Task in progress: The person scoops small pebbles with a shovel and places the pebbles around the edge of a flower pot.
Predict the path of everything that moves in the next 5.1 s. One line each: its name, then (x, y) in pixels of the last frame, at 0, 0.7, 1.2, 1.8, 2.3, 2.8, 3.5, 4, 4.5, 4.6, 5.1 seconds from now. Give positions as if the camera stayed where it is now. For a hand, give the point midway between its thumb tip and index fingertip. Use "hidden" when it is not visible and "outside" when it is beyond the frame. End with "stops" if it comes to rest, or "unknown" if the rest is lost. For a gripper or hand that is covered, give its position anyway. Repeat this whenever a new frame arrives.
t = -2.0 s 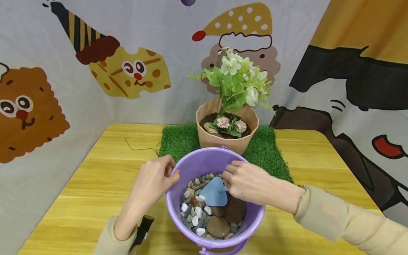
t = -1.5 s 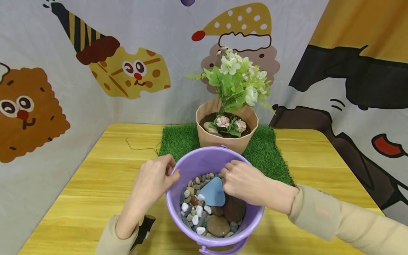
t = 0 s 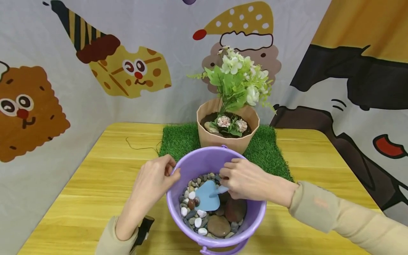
light blue toy shovel: (212, 195) (211, 194) (211, 195) (207, 198) (212, 190) (216, 184) (225, 172) (230, 160) (232, 146) (233, 143) (231, 130)
scoop of small white, tan and brown pebbles: (191, 201) (193, 201) (193, 202) (192, 205) (193, 195) (197, 188) (205, 173) (210, 160) (213, 143) (214, 139) (213, 126)
right hand: (230, 186) (229, 186) (228, 186) (223, 190) (229, 182) (236, 178) (248, 168) (254, 158) (255, 145) (254, 142) (250, 130)

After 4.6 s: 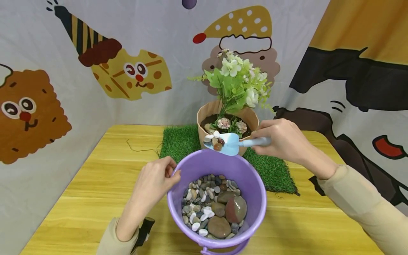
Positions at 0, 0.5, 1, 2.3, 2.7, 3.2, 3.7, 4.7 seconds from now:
light blue toy shovel: (233, 144) (231, 132) (226, 127) (220, 120) (220, 120) (225, 122) (229, 147) (225, 199)
scoop of small white, tan and brown pebbles: (214, 140) (213, 127) (210, 122) (211, 118) hidden hidden hidden hidden
right hand: (254, 143) (250, 131) (244, 128) (233, 118) (234, 118) (249, 127) (257, 149) (242, 188)

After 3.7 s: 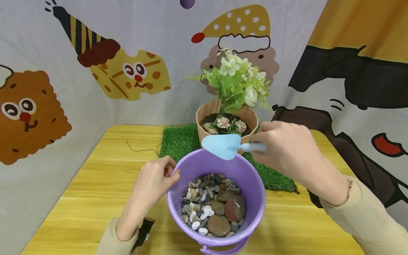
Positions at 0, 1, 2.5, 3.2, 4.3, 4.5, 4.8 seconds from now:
light blue toy shovel: (228, 147) (224, 197) (211, 206) (214, 192) (234, 155) (234, 148) (235, 139)
scoop of small gray and white pebbles: hidden hidden (193, 214) (195, 195) (213, 152) (215, 145) (215, 134)
right hand: (256, 148) (241, 187) (227, 194) (236, 183) (258, 152) (258, 145) (257, 138)

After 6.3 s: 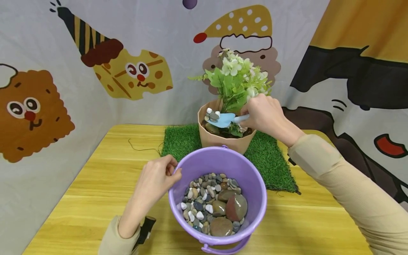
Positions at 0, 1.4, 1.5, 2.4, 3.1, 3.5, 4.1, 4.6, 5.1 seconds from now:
light blue toy shovel: (228, 120) (220, 119) (220, 118) (219, 118) (219, 118) (222, 115) (236, 126) (230, 173) (228, 188)
scoop of small gray and white pebbles: (212, 115) (214, 117) (214, 116) (213, 116) (209, 118) (205, 120) stops
right hand: (241, 120) (234, 115) (233, 115) (234, 112) (231, 110) (238, 110) (263, 128) (255, 166) (241, 175)

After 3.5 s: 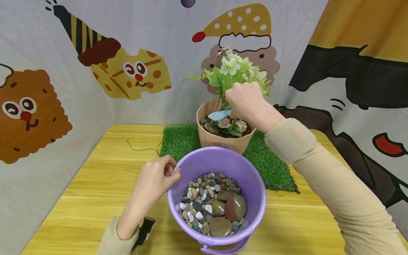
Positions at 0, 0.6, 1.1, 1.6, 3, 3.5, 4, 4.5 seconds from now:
light blue toy shovel: (221, 115) (235, 126) (229, 174) (227, 188) (235, 182) (236, 195) (232, 199) (227, 205)
large red and gray stone: (236, 208) (236, 208) (236, 208) (236, 208) (236, 208) (226, 223) (224, 222) (210, 224)
large flat brown stone: (221, 227) (221, 227) (221, 227) (221, 227) (221, 227) (203, 217) stops
right hand: (237, 109) (262, 127) (255, 166) (241, 175) (238, 165) (244, 174) (247, 181) (243, 188)

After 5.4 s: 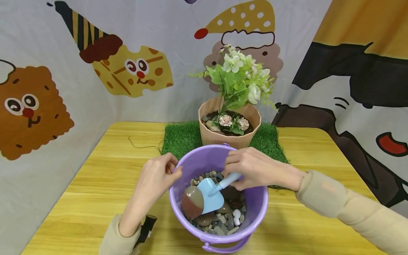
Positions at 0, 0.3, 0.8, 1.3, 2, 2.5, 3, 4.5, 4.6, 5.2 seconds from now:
light blue toy shovel: (212, 193) (218, 189) (237, 171) (251, 151) (252, 128) (246, 125) (242, 125) (247, 114) (247, 113) (240, 125)
large red and gray stone: (193, 202) (199, 196) (217, 174) (231, 152) (233, 126) (228, 124) (225, 129) (235, 134) stops
right hand: (232, 182) (239, 178) (261, 162) (276, 145) (275, 124) (267, 120) (261, 118) (268, 101) (268, 99) (268, 115)

